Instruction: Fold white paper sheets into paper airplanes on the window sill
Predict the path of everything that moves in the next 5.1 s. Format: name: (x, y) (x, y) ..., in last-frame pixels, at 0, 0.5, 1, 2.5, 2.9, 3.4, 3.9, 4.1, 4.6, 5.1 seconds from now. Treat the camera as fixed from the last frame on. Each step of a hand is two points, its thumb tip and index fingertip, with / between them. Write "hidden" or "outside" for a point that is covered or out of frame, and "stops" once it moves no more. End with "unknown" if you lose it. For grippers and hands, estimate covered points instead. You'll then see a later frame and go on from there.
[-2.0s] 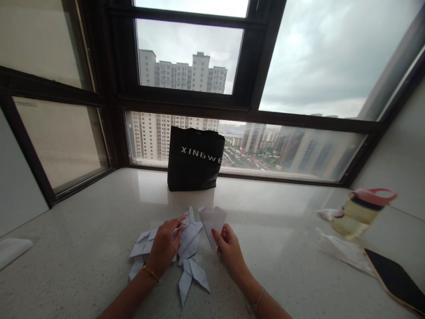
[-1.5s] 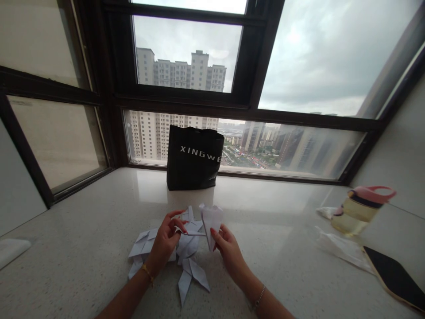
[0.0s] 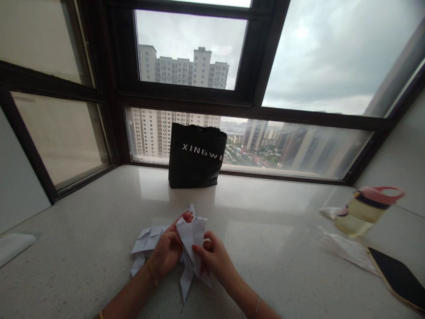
white paper airplane: (198, 237) (199, 236) (206, 229) (210, 239) (220, 230) (241, 210) stops
white paper airplane: (187, 237) (188, 236) (197, 225) hidden hidden hidden hidden hidden hidden hidden
white paper airplane: hidden hidden hidden hidden (195, 227) (195, 227) (195, 227) (196, 226) (214, 235) (215, 244)
left hand: (181, 242)/(188, 215) (183, 240)/(191, 214) (207, 247)/(208, 232) (205, 240)/(202, 256) (206, 243)/(206, 256) (202, 243)/(195, 264) (189, 236)/(190, 224) (185, 238)/(191, 223) (206, 243)/(203, 240) (191, 246)/(192, 229)
right hand: (194, 245)/(200, 243) (194, 246)/(193, 245) (204, 235)/(206, 235) (211, 235)/(215, 238) (221, 219)/(226, 229) (246, 209)/(250, 209) (226, 224)/(229, 217) (206, 255)/(204, 244) (209, 244)/(207, 240) (212, 244)/(212, 231)

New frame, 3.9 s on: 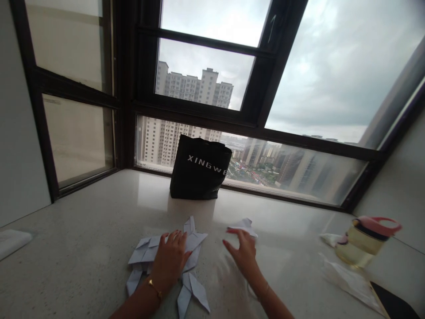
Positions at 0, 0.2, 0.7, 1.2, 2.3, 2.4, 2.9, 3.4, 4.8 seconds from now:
white paper airplane: (195, 240) (196, 240) (215, 250) (215, 261) (212, 247) (211, 248) (209, 259) (207, 261) (206, 260)
white paper airplane: hidden hidden hidden (191, 249) (197, 247) (196, 246) (202, 252) hidden hidden
left hand: (188, 250)/(190, 236) (184, 252)/(190, 236) (206, 259)/(203, 255) (189, 261)/(191, 242) (186, 255)/(195, 232) (188, 251)/(195, 241) (199, 260)/(205, 253) (199, 264)/(208, 261) (197, 258)/(197, 260)
right hand: (226, 240)/(229, 233) (204, 272)/(202, 260) (210, 260)/(206, 255) (213, 260)/(212, 247) (219, 254)/(215, 244) (221, 254)/(214, 245) (218, 262)/(207, 249) (212, 264)/(209, 261) (215, 261)/(210, 262)

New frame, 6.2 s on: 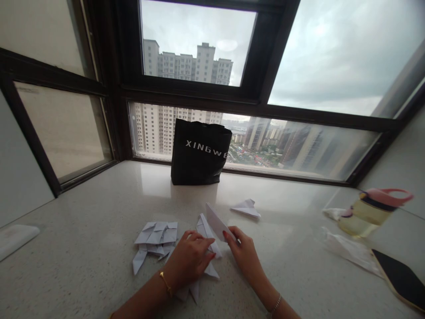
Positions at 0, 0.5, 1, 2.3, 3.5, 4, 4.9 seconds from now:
white paper airplane: (217, 223) (218, 222) (219, 220) (210, 240) (211, 241) (218, 240) (248, 220)
white paper airplane: (207, 232) (205, 234) (197, 226) (202, 249) hidden hidden hidden
left hand: (211, 255)/(215, 241) (206, 259)/(224, 253) (201, 259)/(205, 257) (201, 236)/(206, 231) (205, 246)/(197, 248) (202, 240)/(199, 240) (199, 238)/(202, 233)
right hand: (225, 232)/(222, 237) (226, 232)/(223, 236) (227, 231)/(224, 235) (218, 249)/(217, 252) (218, 243)/(210, 239) (235, 237)/(234, 237) (260, 217)/(271, 216)

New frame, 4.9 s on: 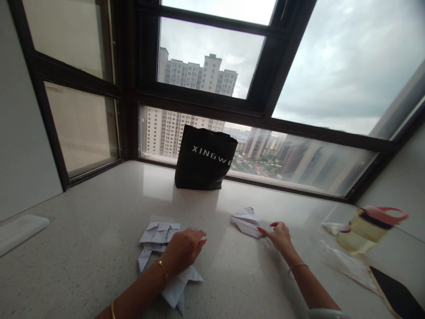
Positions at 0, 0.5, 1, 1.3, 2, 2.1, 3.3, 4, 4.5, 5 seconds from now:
folded white paper square: (166, 231) (187, 238) (212, 245) (212, 242) (212, 239) (215, 239) (222, 230) (218, 237) (219, 238) (220, 240)
folded white paper square: (174, 286) (174, 286) (174, 286) (174, 286) (174, 286) (174, 286) (174, 286) (174, 286) (193, 252) (194, 235)
white paper ninja star: (189, 278) (189, 278) (189, 278) (189, 278) (189, 278) (189, 278) (189, 278) (189, 278) (201, 259) (201, 242)
white paper ninja star: hidden hidden hidden hidden hidden hidden (209, 231) (204, 222) stops
left hand: (202, 241)/(205, 237) (179, 235)/(184, 221) (216, 267)/(211, 221) (203, 234)/(199, 214) (205, 230)/(204, 231) (203, 229)/(202, 230) (197, 228)/(197, 221) (185, 252)/(187, 241) (196, 241)/(188, 241) (191, 226)/(182, 230)
right hand: (260, 226)/(271, 225) (217, 242)/(215, 238) (216, 243)/(209, 243) (219, 242)/(214, 242) (222, 238)/(217, 243) (224, 236)/(220, 243) (229, 238)/(224, 230) (225, 234)/(223, 243) (226, 234)/(224, 241) (226, 236)/(222, 239)

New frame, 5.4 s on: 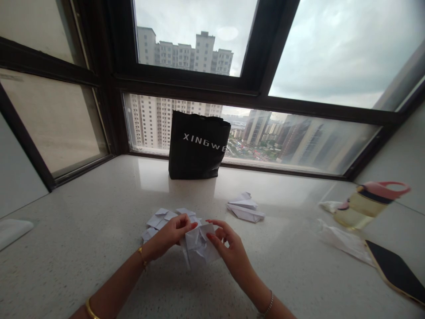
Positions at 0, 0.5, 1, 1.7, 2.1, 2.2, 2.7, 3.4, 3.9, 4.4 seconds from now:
folded white paper square: (201, 236) (201, 234) (200, 241) (200, 239) (204, 233) (203, 232) (205, 234) (247, 243) (252, 234) (254, 235)
folded white paper square: (161, 220) (161, 220) (160, 219) (176, 209) (194, 225) hidden hidden hidden hidden hidden
white paper ninja star: hidden hidden hidden hidden hidden hidden hidden (190, 224) (189, 231) (192, 235)
left hand: (197, 222)/(188, 231) (205, 243)/(207, 227) (190, 221)/(192, 217) (174, 201)/(167, 203) (196, 220)/(199, 214) (195, 218)/(201, 218) (204, 231)/(202, 223) (209, 248)/(211, 239) (184, 218)/(186, 220) (189, 233)/(193, 220)
right hand: (208, 234)/(206, 225) (208, 236)/(207, 224) (208, 235)/(216, 245) (210, 233)/(213, 239) (214, 228)/(216, 234) (213, 228)/(217, 235) (212, 230)/(217, 230) (248, 238)/(257, 249) (258, 228)/(266, 225) (207, 233)/(208, 221)

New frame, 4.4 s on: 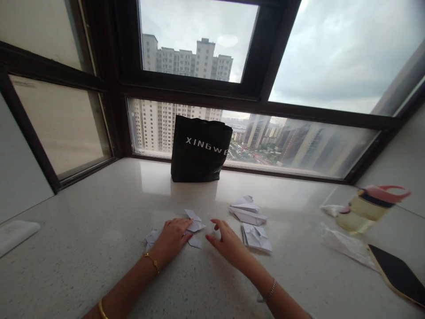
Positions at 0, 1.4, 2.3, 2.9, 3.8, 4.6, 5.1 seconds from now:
white paper ninja star: (195, 237) (208, 235) (205, 221) (195, 254) (208, 244) (213, 234) (212, 234)
white paper ninja star: (195, 222) (208, 224) (195, 217) (194, 215) (206, 239) (210, 234) (212, 234)
left hand: (192, 235)/(196, 223) (203, 230)/(199, 224) (188, 213)/(186, 213) (189, 215)/(188, 215) (207, 260)/(216, 235) (209, 251)/(211, 228) (194, 252)/(201, 229)
right hand: (210, 236)/(210, 224) (215, 227)/(217, 235) (221, 225)/(223, 227) (206, 246)/(203, 246) (213, 241)/(206, 227) (213, 236)/(216, 215) (212, 233)/(216, 241)

